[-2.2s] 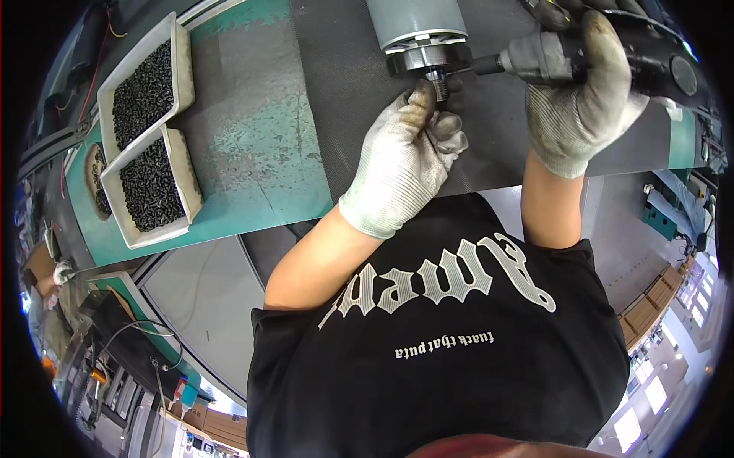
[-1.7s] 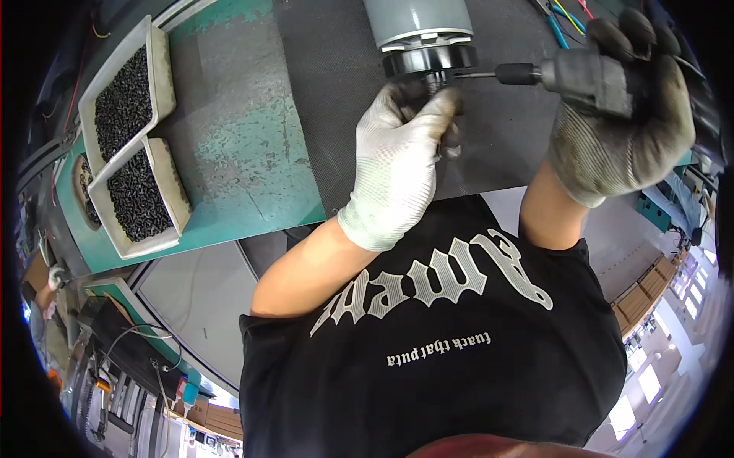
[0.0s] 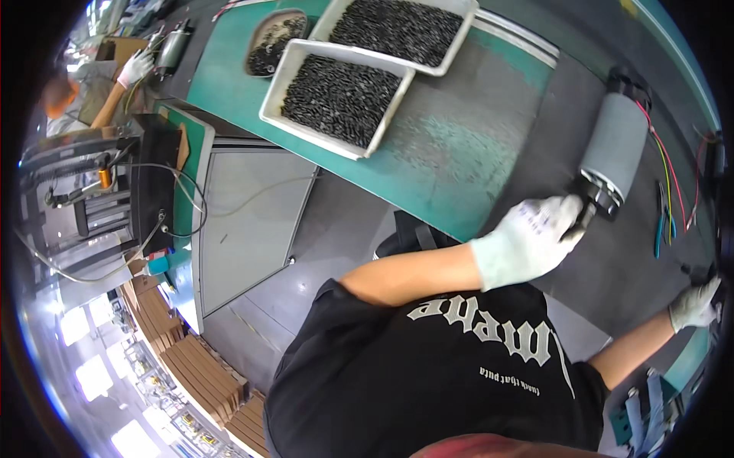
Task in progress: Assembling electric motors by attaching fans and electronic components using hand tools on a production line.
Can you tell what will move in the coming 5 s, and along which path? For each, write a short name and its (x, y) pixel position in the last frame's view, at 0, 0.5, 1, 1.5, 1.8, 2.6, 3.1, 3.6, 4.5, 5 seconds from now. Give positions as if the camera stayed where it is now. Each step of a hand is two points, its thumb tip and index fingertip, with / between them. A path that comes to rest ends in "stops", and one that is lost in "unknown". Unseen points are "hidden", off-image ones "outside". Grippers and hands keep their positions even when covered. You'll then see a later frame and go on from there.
grey cylindrical motor with fan: (615, 143) (622, 143) (622, 143) (622, 143) (622, 143) (622, 143) (622, 143) (622, 143) (622, 143) (613, 167)
blue-handled circlip pliers: (662, 220) (662, 220) (662, 220) (662, 220) (662, 228) (700, 234) (687, 217) (690, 224) (668, 200) (661, 194)
left hand: (576, 234)/(566, 212) (283, 36)/(277, 26) (266, 35)/(264, 32) (254, 32)/(256, 31) (242, 35)/(252, 31) (614, 130)/(617, 126) (615, 125)/(621, 120) (625, 143)/(634, 127) (578, 196)/(577, 215) (574, 216)/(560, 201)

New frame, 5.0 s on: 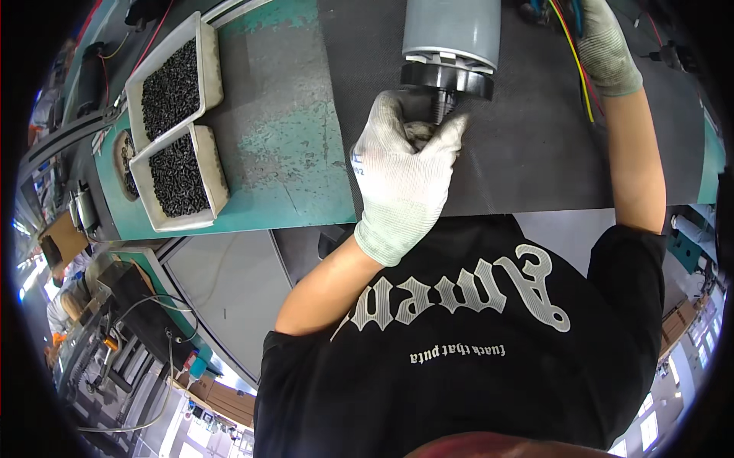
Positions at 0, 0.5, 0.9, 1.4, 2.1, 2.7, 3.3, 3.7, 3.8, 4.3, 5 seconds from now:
grey cylindrical motor with fan: (452, 25) (467, 6) outside (530, 69) (476, 162) hidden hidden hidden hidden hidden hidden
grey cylindrical motor with fan: (147, 9) (147, 9) (147, 9) (147, 9) (147, 9) (147, 9) outside hidden hidden outside outside
blue-handled circlip pliers: (556, 9) (552, 8) hidden (709, 141) (593, 49) stops
small black circlip: hidden hidden hidden (521, 39) (506, 189) hidden hidden hidden hidden hidden hidden
left hand: (456, 117)/(428, 112) outside unknown
right hand: outside outside (673, 171)/(635, 64) (630, 139)/outside (534, 139)/(562, 60) unknown

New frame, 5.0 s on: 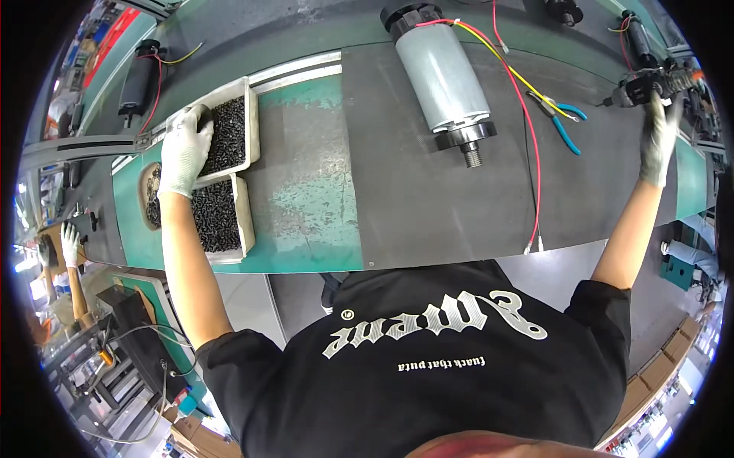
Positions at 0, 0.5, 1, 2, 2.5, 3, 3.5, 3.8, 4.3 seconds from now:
grey cylindrical motor with fan: (439, 78) (439, 78) (439, 78) (439, 78) (431, 119) (438, 119) (441, 122) (440, 120) (406, 97)
grey and black pneumatic screwdriver: (648, 87) (670, 175) (621, 194) (619, 199) (607, 166) (571, 150) (559, 143) (533, 147) (589, 122)
small black set screw: hidden hidden (483, 189) (501, 211) (499, 182) (460, 159) hidden hidden hidden
left hand: (207, 121)/(201, 109) (369, 173)/(380, 127) (462, 180)/(487, 179) (494, 200)/(498, 217) (413, 156)/(438, 172) (448, 163)/(449, 174) (438, 167)/(442, 161) (444, 163)/(442, 157) (429, 171)/(439, 176)

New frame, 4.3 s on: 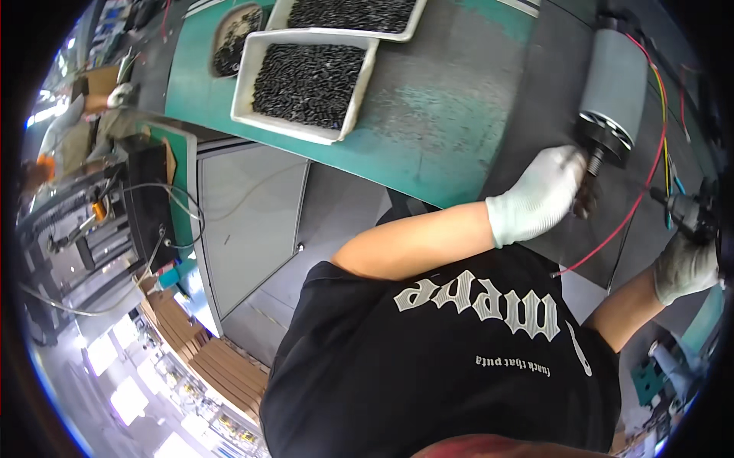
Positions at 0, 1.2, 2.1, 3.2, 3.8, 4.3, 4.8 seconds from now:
grey cylindrical motor with fan: (614, 89) (626, 122) (626, 122) (611, 120) (610, 124) (622, 112) (629, 97)
grey and black pneumatic screwdriver: (692, 214) (708, 291) (709, 278) (691, 222) (675, 208) hidden hidden
small black set screw: hidden (601, 172) (623, 182) (622, 170) hidden hidden hidden
left hand: (587, 161)/(589, 170) (588, 175)/(592, 157) (617, 184)/(633, 158) (586, 150)/(599, 166) (596, 156)/(599, 170) (604, 176)/(586, 163) (284, 54)/(270, 57)

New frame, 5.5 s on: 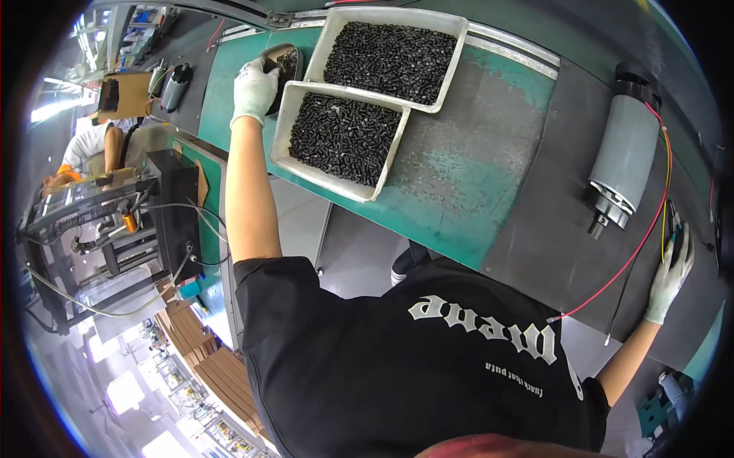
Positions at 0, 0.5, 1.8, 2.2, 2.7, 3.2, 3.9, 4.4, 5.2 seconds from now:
grey cylindrical motor with fan: (625, 147) (625, 147) (625, 147) (625, 147) (625, 147) (625, 147) (667, 277) (646, 335) (685, 196)
blue-handled circlip pliers: (676, 227) (701, 259) (671, 229) (674, 233) (687, 224) (698, 168) (705, 313) (695, 310) (676, 229)
small black circlip: hidden hidden (640, 185) (647, 192) (660, 173) (677, 216) (690, 271) (638, 296) hidden
left hand: (276, 68)/(269, 64) (279, 57)/(267, 55) (637, 171)/(640, 174) (641, 178)/(644, 177) (652, 151)/(647, 155) (679, 123)/(656, 97) (643, 317)/(721, 230) (598, 365)/(662, 324) (578, 406)/(613, 394)
right hand: (674, 242)/(687, 224) (695, 264)/(699, 252) (679, 247)/(694, 211) (668, 268)/(697, 215) (677, 244)/(714, 227) (692, 180)/(706, 150) (694, 328)/(716, 275) unknown

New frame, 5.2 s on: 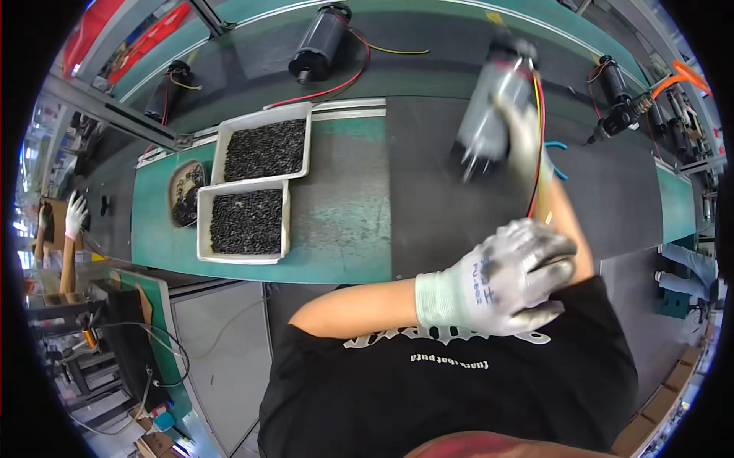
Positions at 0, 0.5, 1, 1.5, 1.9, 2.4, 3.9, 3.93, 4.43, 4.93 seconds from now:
grey cylindrical motor with fan: (495, 105) (463, 25) (463, 25) (463, 25) hidden hidden hidden hidden hidden hidden
grey cylindrical motor with fan: (320, 42) (308, 45) (369, 76) (441, 124) (447, 121) (447, 121) (438, 149) (438, 149) (444, 149) (447, 125)
grey and black pneumatic screwdriver: (623, 118) (623, 118) (623, 118) (623, 118) (622, 119) (620, 168) (530, 155) (528, 155) (527, 155) (584, 141)
left hand: (551, 309)/(566, 270) (389, 268)/(396, 261) (373, 284)/(376, 274) (264, 132)/(253, 125) (249, 132)/(242, 126) (412, 181)/(427, 154) (434, 184)/(454, 188) (434, 184)/(453, 186) (441, 182)/(465, 187) (465, 177)/(469, 185)
right hand: (496, 97)/(493, 87) (310, 58)/(311, 58) (407, 64)/(417, 53) (488, 209)/(486, 204) (630, 118)/(637, 111) (647, 160)/(644, 111) (537, 127)/(551, 99) (536, 126)/(550, 98) (526, 121)/(536, 99) (596, 129)/(591, 108)

